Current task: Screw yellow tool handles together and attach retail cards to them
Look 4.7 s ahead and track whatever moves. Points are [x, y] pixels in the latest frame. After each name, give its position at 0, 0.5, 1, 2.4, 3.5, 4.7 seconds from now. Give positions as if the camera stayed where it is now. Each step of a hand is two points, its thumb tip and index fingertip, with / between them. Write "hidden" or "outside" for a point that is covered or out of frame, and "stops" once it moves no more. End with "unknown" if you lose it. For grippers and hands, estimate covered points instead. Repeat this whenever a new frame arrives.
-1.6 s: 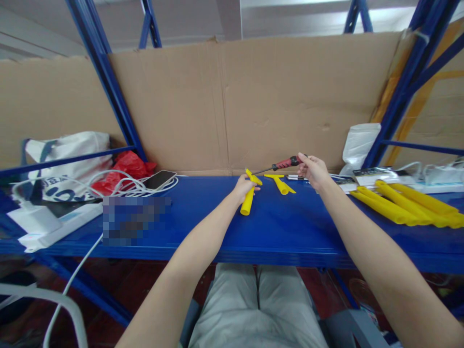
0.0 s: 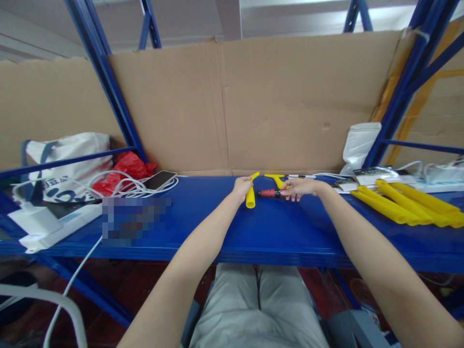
black and white retail card: [299, 177] [299, 177] [299, 177] [299, 177] [251, 161] [272, 156]
left hand: [253, 185]/[253, 178] [256, 187]/[256, 180] [255, 188]/[256, 182] [250, 180]/[254, 179] [246, 171]/[250, 170] [254, 181]/[250, 179]
right hand: [278, 195]/[283, 194] [286, 188]/[295, 190] [312, 184]/[310, 183] [306, 176]/[310, 175] [262, 161]/[263, 154] [282, 156]/[287, 162]

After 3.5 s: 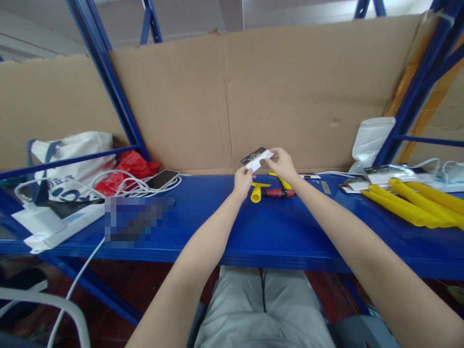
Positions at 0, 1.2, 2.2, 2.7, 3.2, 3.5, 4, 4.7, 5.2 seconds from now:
yellow scraper handle: [257, 191] [257, 192] [241, 181] [236, 176] [241, 171] [263, 175] [274, 187] [281, 186] [280, 187]
black and white retail card: [257, 159] [279, 154] [270, 162] [263, 168] [260, 167] [260, 167] [263, 166] [267, 160] [267, 164]
left hand: [251, 169]/[254, 169] [259, 180]/[254, 178] [241, 170]/[242, 169] [230, 167]/[228, 167] [244, 162]/[251, 160] [254, 164]/[260, 159] [259, 165]/[264, 167] [249, 160]/[259, 163] [260, 170]/[259, 166]
right hand: [267, 159]/[268, 152] [288, 154]/[294, 159] [283, 162]/[286, 164] [275, 166]/[279, 168] [271, 167]/[274, 169] [272, 167]/[275, 169] [274, 166]/[275, 167] [280, 162]/[281, 164] [277, 168]/[280, 165]

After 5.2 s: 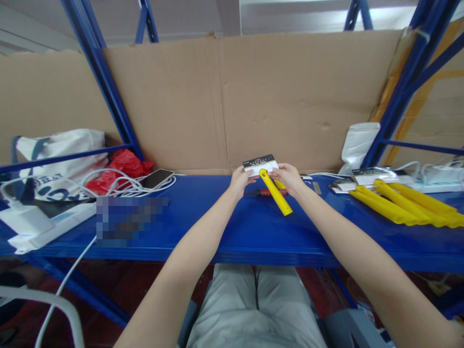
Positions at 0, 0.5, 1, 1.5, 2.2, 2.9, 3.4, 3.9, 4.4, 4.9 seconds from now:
yellow scraper handle: [272, 187] [267, 188] [269, 190] [276, 189] [341, 180] [371, 190] [373, 190] stops
black and white retail card: [260, 165] [254, 165] [251, 170] [263, 167] [330, 156] [354, 175] stops
left hand: [254, 171]/[253, 166] [247, 170]/[247, 165] [245, 176]/[237, 163] [243, 173]/[235, 162] [270, 190]/[277, 191] [270, 189]/[277, 191] [267, 186]/[275, 187] [267, 186]/[275, 187] [268, 187]/[276, 188] [267, 184]/[273, 182]
right hand: [270, 169]/[273, 166] [258, 177]/[265, 166] [261, 185]/[256, 178] [267, 181]/[260, 176] [331, 170]/[326, 164] [360, 184]/[358, 177] [327, 176]/[326, 174] [285, 184]/[285, 186] [277, 186]/[281, 185] [281, 178]/[282, 181]

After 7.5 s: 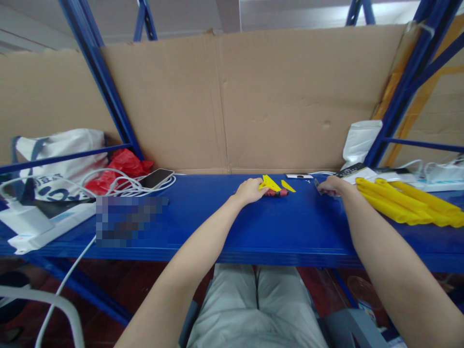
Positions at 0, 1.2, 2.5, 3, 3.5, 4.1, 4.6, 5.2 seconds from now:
metal scraper blade: [318, 186] [272, 179] [273, 174] [273, 175] [273, 175] [286, 184] [285, 183] [275, 177]
left hand: [268, 189]/[265, 187] [266, 187]/[262, 185] [266, 184]/[270, 175] [265, 185]/[271, 177] [264, 185]/[271, 176] [274, 190]/[281, 180] [272, 189]/[281, 179] [267, 185]/[271, 177]
right hand: [318, 190]/[321, 191] [277, 187]/[283, 188] [273, 181]/[278, 183] [273, 183]/[278, 185] [273, 182]/[276, 183] [278, 175]/[281, 177] [278, 174]/[279, 175] [286, 187]/[291, 191]

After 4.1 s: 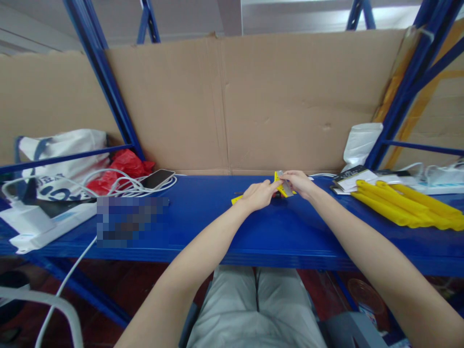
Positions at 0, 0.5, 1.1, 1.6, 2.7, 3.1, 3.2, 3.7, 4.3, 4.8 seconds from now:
metal scraper blade: [286, 186] [286, 185] [276, 179] [277, 179] [279, 182] hidden hidden hidden [278, 173] [280, 177]
yellow clamp plate: hidden hidden [287, 186] [288, 185] [290, 176] [282, 184] [282, 185] [281, 185] [276, 179] [278, 178]
left hand: [275, 191]/[282, 181] [273, 190]/[282, 181] [268, 186]/[271, 178] [268, 186]/[272, 177] [271, 189]/[270, 182] [275, 192]/[274, 184] [275, 193]/[274, 184] [274, 192]/[277, 183] [270, 186]/[273, 179] [271, 186]/[274, 178]
right hand: [278, 177]/[282, 179] [278, 175]/[280, 176] [287, 189]/[292, 193] [292, 187]/[293, 189] [282, 169]/[286, 173] [276, 174]/[282, 180] stops

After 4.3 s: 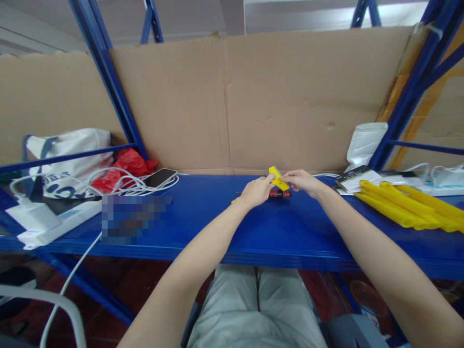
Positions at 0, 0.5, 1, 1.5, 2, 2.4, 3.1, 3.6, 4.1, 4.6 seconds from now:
metal scraper blade: [280, 173] [282, 177] [284, 180] [285, 184] [287, 185] hidden hidden hidden [279, 172] hidden
yellow clamp plate: [278, 179] [280, 178] [281, 182] [281, 185] [284, 186] [285, 188] [284, 188] [282, 186] [277, 177] [276, 179]
left hand: [272, 186]/[275, 179] [273, 186]/[276, 178] [274, 188]/[274, 186] [274, 190]/[275, 189] [276, 192]/[278, 190] [278, 193]/[279, 190] [277, 193]/[278, 191] [275, 192]/[276, 189] [272, 185]/[274, 175] [265, 188]/[270, 170]
right hand: [277, 177]/[281, 182] [279, 175]/[283, 180] [320, 186]/[314, 179] [311, 186]/[307, 185] [307, 188]/[304, 189] [282, 178]/[282, 180] [281, 180]/[281, 181] [279, 178]/[280, 175] [275, 179]/[278, 183] [274, 180]/[277, 184]

